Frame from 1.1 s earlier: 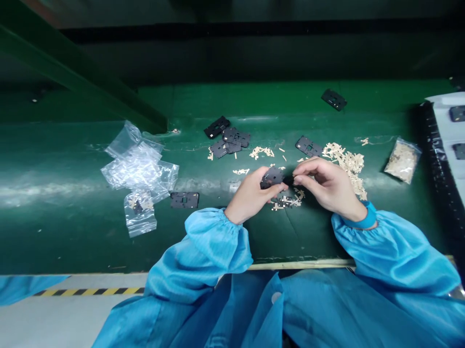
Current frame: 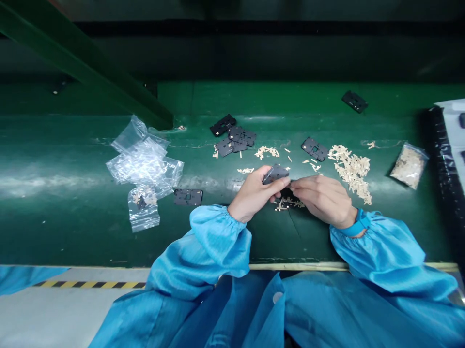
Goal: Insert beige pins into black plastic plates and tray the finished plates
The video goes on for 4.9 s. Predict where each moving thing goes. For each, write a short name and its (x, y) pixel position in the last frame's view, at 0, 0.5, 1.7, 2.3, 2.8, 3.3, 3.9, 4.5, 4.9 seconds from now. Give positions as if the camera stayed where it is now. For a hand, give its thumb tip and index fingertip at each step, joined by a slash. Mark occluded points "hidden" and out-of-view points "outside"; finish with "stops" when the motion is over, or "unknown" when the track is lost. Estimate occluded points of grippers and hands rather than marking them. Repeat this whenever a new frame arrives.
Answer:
black plastic plate: (276, 175) (271, 171) (269, 172) (279, 178) (275, 175) (277, 176) (275, 175) (276, 179) (264, 172)
left hand: (295, 180)/(283, 180) (286, 177)/(278, 173) (275, 174)/(272, 161) (283, 184)/(284, 171) (282, 182)/(281, 168) (280, 182)/(284, 164) (281, 181)/(281, 162) (282, 183)/(283, 165) (278, 174)/(271, 159)
right hand: (298, 199)/(288, 199) (288, 184)/(289, 187) (299, 182)/(296, 185) (297, 186)/(293, 190) (297, 179)/(295, 181) (289, 181)/(287, 183) (287, 180)/(288, 183) (290, 184)/(290, 182) (298, 175)/(299, 176)

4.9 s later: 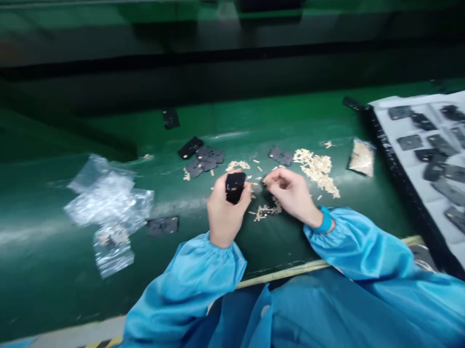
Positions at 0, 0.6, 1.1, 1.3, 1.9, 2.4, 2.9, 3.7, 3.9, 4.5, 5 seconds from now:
black plastic plate: (235, 187) (254, 189) (244, 186) (240, 185) (238, 181) (245, 182) stops
left hand: (248, 187)/(239, 174) (254, 195)/(254, 178) (257, 189)/(250, 176) (256, 188)/(250, 183) (238, 177)/(245, 177) (250, 183)/(245, 184) (251, 185)/(247, 182) stops
right hand: (268, 183)/(269, 184) (258, 186)/(260, 192) (264, 188)/(265, 193) (264, 185)/(263, 184) (264, 185)/(267, 186) (262, 193)/(269, 193) (263, 195)/(268, 195) (261, 195)/(267, 194) (260, 194)/(267, 194) stops

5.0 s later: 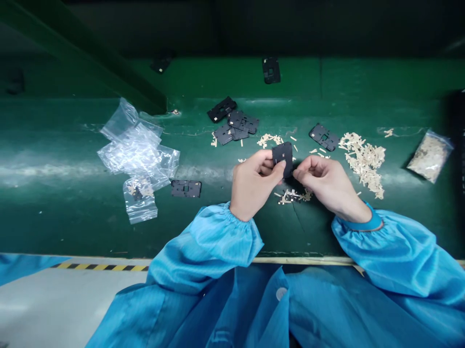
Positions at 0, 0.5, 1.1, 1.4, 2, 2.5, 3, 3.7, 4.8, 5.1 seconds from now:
left hand: (285, 164)/(283, 159) (283, 162)/(281, 159) (277, 162)/(285, 151) (277, 164)/(284, 147) (277, 166)/(286, 149) (276, 166)/(286, 149) (275, 167)/(287, 149) (276, 168)/(288, 150) stops

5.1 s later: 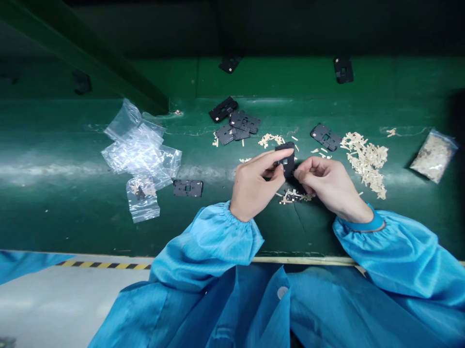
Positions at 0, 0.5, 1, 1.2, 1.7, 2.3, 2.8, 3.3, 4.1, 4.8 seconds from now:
left hand: (278, 168)/(293, 151) (278, 169)/(294, 152) (278, 169)/(293, 153) (280, 168)/(294, 153) (279, 161)/(286, 147) (282, 163)/(287, 148) (288, 165)/(288, 149) (290, 164)/(287, 147) (292, 166)/(289, 148) (285, 161)/(284, 145)
right hand: (294, 176)/(299, 178) (295, 175)/(300, 178) (293, 176)/(300, 178) (291, 173)/(299, 179) (305, 161)/(306, 171) (301, 171)/(305, 176) (304, 173)/(308, 182) (305, 172)/(307, 177) (309, 174)/(309, 179) (293, 174)/(300, 172)

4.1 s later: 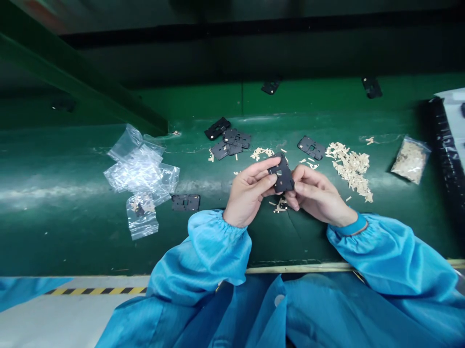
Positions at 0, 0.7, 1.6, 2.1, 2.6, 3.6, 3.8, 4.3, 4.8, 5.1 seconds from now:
black plastic plate: (281, 174) (274, 169) (274, 168) (265, 151) (256, 89) stops
black plastic plate: (270, 87) (270, 87) (270, 87) (270, 87) (302, 83) (269, 163) (267, 160) (267, 166) (271, 176) (268, 177)
left hand: (280, 177)/(277, 161) (274, 172)/(272, 158) (275, 172)/(270, 158) (265, 164)/(262, 155) (290, 193)/(301, 182) (269, 161)/(273, 163) (270, 164)/(263, 153) (273, 169)/(272, 160) (284, 180)/(271, 181) (281, 174)/(271, 183)
right hand: (295, 183)/(297, 188) (282, 184)/(289, 181) (289, 184)/(292, 182) (276, 151)/(283, 158) (294, 90)/(297, 84) (295, 180)/(299, 184) (291, 196)/(288, 197) (289, 200)/(292, 201) (290, 180)/(295, 176) (291, 179)/(297, 174)

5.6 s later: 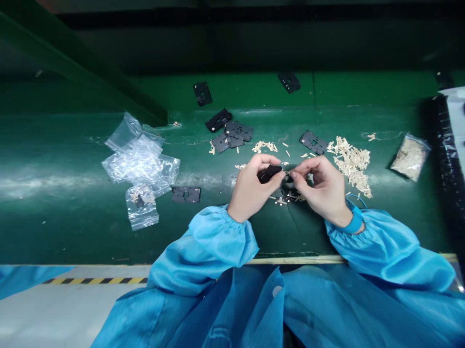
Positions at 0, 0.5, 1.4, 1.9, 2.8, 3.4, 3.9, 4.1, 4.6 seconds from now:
left hand: (284, 175)/(277, 166) (282, 175)/(281, 166) (281, 176)/(285, 169) (273, 168)/(274, 158) (281, 178)/(284, 164) (278, 177)/(282, 162) (278, 178)/(283, 163) (275, 174)/(275, 158) (277, 177)/(282, 161)
right hand: (293, 173)/(296, 172) (291, 182)/(287, 183) (290, 179)/(292, 178) (290, 176)/(297, 174) (291, 176)/(289, 174) (288, 177)/(285, 178) (288, 177)/(286, 180) (299, 168)/(298, 171) (287, 172)/(286, 174)

